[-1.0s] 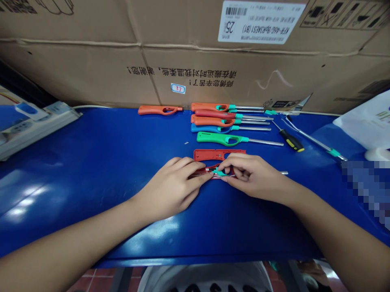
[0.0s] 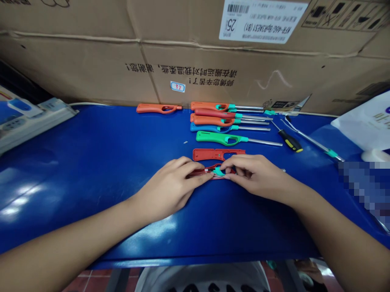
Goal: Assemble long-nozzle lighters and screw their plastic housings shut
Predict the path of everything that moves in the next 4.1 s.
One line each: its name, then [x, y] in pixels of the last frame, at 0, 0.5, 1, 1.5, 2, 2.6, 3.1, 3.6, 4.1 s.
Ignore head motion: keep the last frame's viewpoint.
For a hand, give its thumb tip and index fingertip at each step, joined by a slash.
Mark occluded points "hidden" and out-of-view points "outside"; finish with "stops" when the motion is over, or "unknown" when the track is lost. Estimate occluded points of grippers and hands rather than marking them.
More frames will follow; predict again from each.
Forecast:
left hand: [199, 182]/[216, 175] [193, 185]/[217, 177] [193, 185]/[218, 177] [195, 184]/[217, 177] [196, 183]/[215, 176] [197, 183]/[217, 177] [199, 183]/[217, 177] [201, 182]/[213, 174] [195, 172]/[206, 153]
right hand: [227, 174]/[220, 172] [229, 174]/[219, 174] [230, 174]/[224, 176] [228, 175]/[223, 178] [228, 175]/[223, 178] [235, 163]/[228, 164] [237, 172]/[231, 171] [243, 159]/[234, 156] [240, 154]/[241, 154]

